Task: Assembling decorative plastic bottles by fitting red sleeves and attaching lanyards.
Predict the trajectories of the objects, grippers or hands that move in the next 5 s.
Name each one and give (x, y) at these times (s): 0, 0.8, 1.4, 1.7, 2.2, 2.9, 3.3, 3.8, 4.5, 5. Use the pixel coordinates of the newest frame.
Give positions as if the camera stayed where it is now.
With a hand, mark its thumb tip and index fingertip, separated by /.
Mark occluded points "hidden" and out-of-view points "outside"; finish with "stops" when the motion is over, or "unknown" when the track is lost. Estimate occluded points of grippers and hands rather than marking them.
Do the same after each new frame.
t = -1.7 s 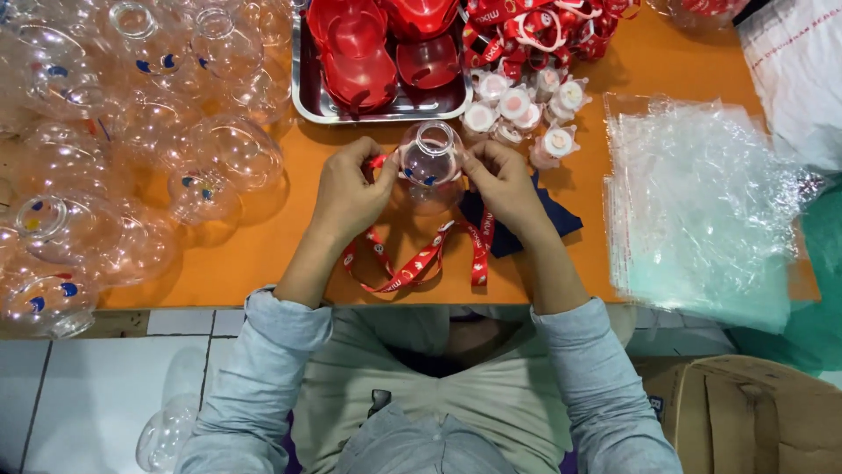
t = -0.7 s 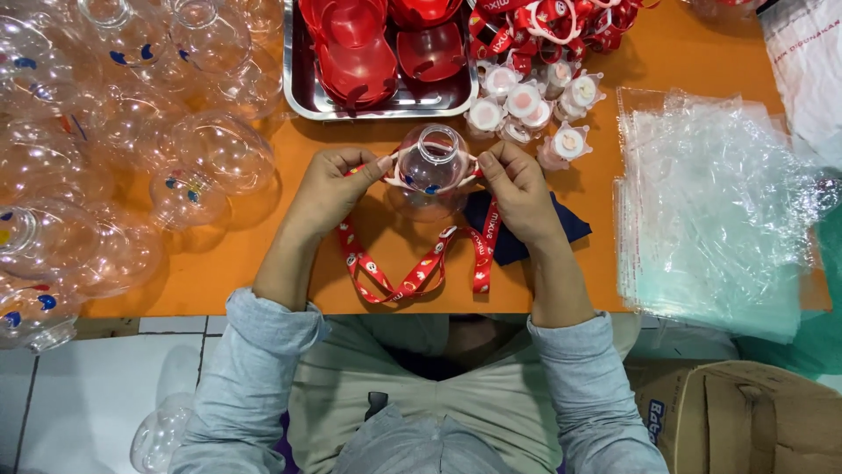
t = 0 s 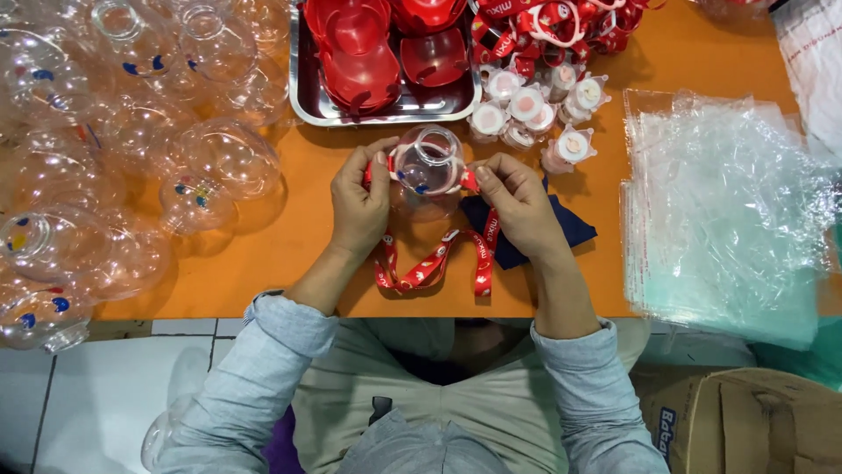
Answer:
red printed lanyard: (426, 269) (430, 265) (433, 264) (434, 254) (420, 235) (428, 118) (471, 174) (454, 207) (434, 228) (434, 228)
left hand: (380, 155)/(392, 169) (386, 157)/(387, 181) (421, 286)/(416, 281) (396, 283)/(410, 251) (427, 250)/(405, 187) (395, 135)/(410, 117) (391, 160)/(395, 131) (407, 234)/(409, 219) (396, 240)/(400, 229) (448, 213)/(407, 127)
right hand: (476, 168)/(473, 189) (481, 164)/(486, 172) (454, 264)/(448, 242) (480, 250)/(473, 243) (480, 191)/(470, 177) (481, 110)/(470, 106) (479, 162)/(479, 159) (447, 227)/(452, 212) (468, 234)/(467, 229) (545, 157)/(597, 122)

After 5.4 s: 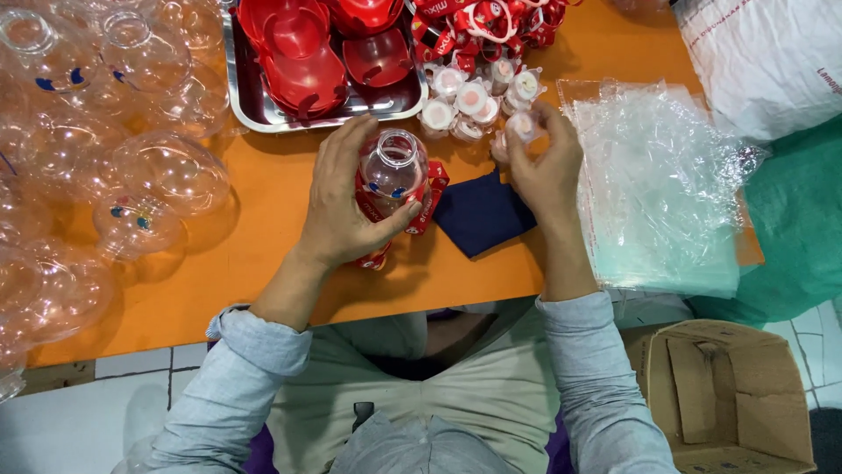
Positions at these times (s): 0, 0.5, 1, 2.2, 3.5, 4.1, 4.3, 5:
white crown-shaped bottle cap: (522, 128) (419, 130) (385, 146) (376, 146) (397, 145) (397, 144) (398, 145) (406, 145)
left hand: (422, 206)/(377, 122) (421, 200)/(379, 122) (419, 199)/(372, 124) (411, 199)/(374, 122) (422, 201)/(381, 127) (422, 199)/(381, 127) (423, 200)/(381, 126) (413, 215)/(349, 128)
right hand: (505, 133)/(534, 105) (412, 153)/(411, 107) (384, 164)/(375, 125) (361, 164)/(373, 76) (370, 163)/(434, 73) (379, 171)/(432, 79) (376, 168)/(434, 77) (403, 187)/(462, 119)

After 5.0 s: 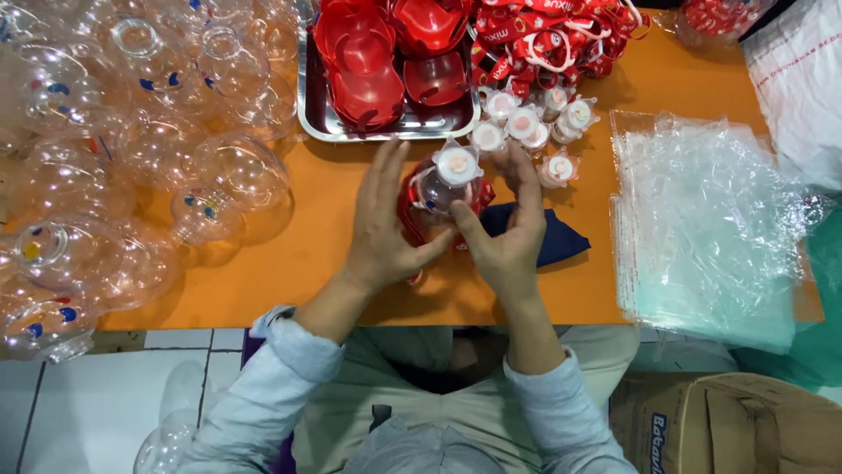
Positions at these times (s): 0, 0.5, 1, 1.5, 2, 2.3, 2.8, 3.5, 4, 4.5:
clear plastic bag: hidden hidden hidden (759, 237) (743, 215) (785, 225) (594, 286) (507, 342) (496, 356) (490, 360)
left hand: (456, 231)/(407, 144) (434, 261)/(398, 218) (458, 280)/(450, 254) (612, 308)/(619, 296) (613, 296)/(618, 287) (654, 314)/(647, 282) (548, 283)/(556, 289) (457, 313)/(468, 311) (447, 321)/(458, 324) (444, 327)/(451, 330)
right hand: (450, 204)/(515, 144) (438, 266)/(469, 229) (461, 289)/(467, 261) (675, 289)/(703, 284) (743, 261)/(740, 253) (780, 295)/(796, 287) (665, 332)/(681, 295) (568, 313)/(569, 283) (554, 311)/(558, 280) (552, 305)/(550, 315)

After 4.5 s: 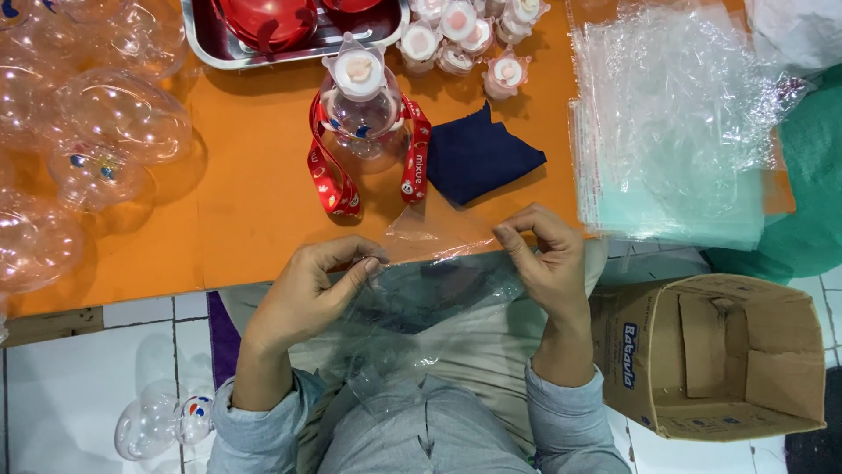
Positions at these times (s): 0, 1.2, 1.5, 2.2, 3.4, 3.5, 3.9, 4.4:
red printed lanyard: (345, 184) (345, 184) (345, 184) (345, 184) (345, 184) (345, 184) (345, 184) (325, 165)
clear plastic bag: (424, 290) (410, 289) (402, 274) (367, 225) (388, 250) (378, 254) (274, 171) (155, 134)
left hand: (377, 262)/(387, 264) (325, 254)/(336, 252) (298, 216)/(296, 203) (270, 205)/(286, 208) (317, 228)/(315, 243) (290, 206)/(294, 222) (170, 178)/(197, 188) (60, 135)/(85, 128)
right hand: (495, 224)/(494, 235) (503, 195)/(488, 204) (513, 190)/(493, 204) (447, 215)/(474, 185) (443, 165)/(436, 180) (440, 162)/(433, 175) (443, 111)/(440, 75) (308, 119)/(380, 32)

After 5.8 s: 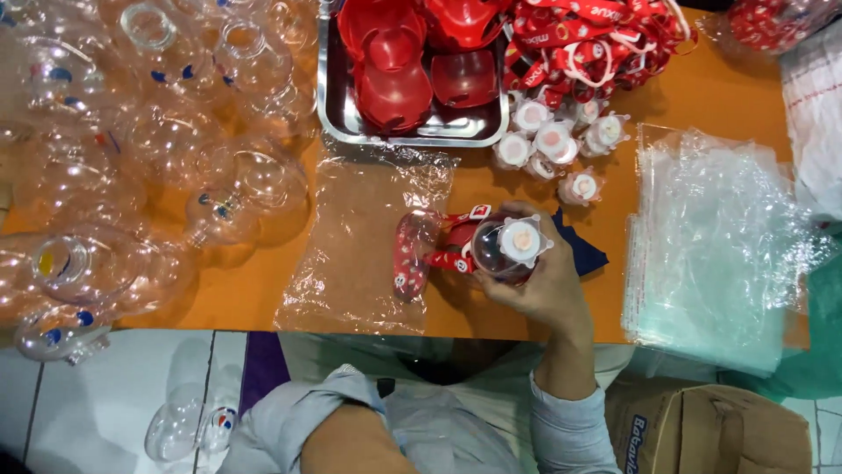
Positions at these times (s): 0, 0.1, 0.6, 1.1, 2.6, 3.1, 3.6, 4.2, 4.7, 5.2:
clear snowman-shaped bottle: (497, 246) (489, 247) (492, 235) (497, 237) (497, 226) (499, 222) (496, 203) (496, 204) (491, 204) (497, 212)
red printed lanyard: (428, 255) (420, 257) (449, 247) (456, 254) (534, 248) (498, 259) (487, 244) (473, 248) (473, 247) (488, 258)
white crown-shaped bottle cap: (521, 241) (513, 241) (514, 224) (518, 227) (512, 205) (515, 201) (511, 178) (508, 177) (504, 177) (509, 187)
left hand: (470, 349)/(495, 306) (474, 339)/(490, 283) (438, 275)/(440, 190) (441, 217)/(455, 203) (448, 211)/(450, 189) (455, 247)/(458, 216) (467, 248)/(467, 218) (472, 258)/(463, 208) (477, 262)/(474, 242) (515, 237)/(474, 153)
right hand: (472, 277)/(506, 206) (467, 279)/(497, 208) (471, 265)/(497, 188) (478, 271)/(499, 197) (555, 259)/(551, 251) (483, 256)/(504, 261) (501, 257)/(506, 287) (461, 282)/(472, 278) (461, 271)/(477, 273) (485, 277)/(484, 275)

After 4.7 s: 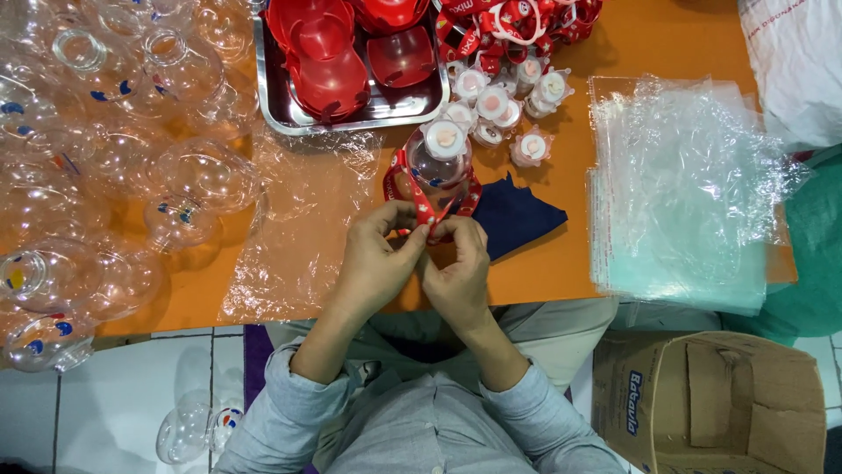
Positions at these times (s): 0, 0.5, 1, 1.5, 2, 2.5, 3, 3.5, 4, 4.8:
clear snowman-shaped bottle: (438, 169) (437, 174) (430, 171) (415, 170) (415, 174) (411, 182) (403, 178) (411, 198) (438, 228) (454, 278)
red printed lanyard: (429, 215) (442, 222) (452, 224) (449, 214) (453, 213) (457, 209) (453, 203) (454, 188) (456, 221) (482, 254)
white crown-shaped bottle cap: (443, 140) (442, 146) (421, 137) (390, 145) (377, 154) (358, 175) (343, 175) (369, 235) (430, 295) (507, 342)
left hand: (429, 226)/(426, 208) (460, 197)/(407, 117) (461, 181)/(414, 126) (442, 176)/(384, 135) (441, 181)/(385, 147) (431, 191)/(364, 162) (419, 184)/(352, 162) (437, 217)/(349, 184) (467, 264)/(416, 234) (380, 222)/(405, 209)
right hand: (418, 238)/(432, 238) (443, 242)/(442, 241) (465, 226)/(463, 218) (466, 214)/(469, 203) (473, 215)/(482, 203) (478, 205)/(488, 197) (477, 215)/(480, 202) (479, 190)/(480, 192) (505, 188)/(463, 186) (492, 281)/(423, 199)

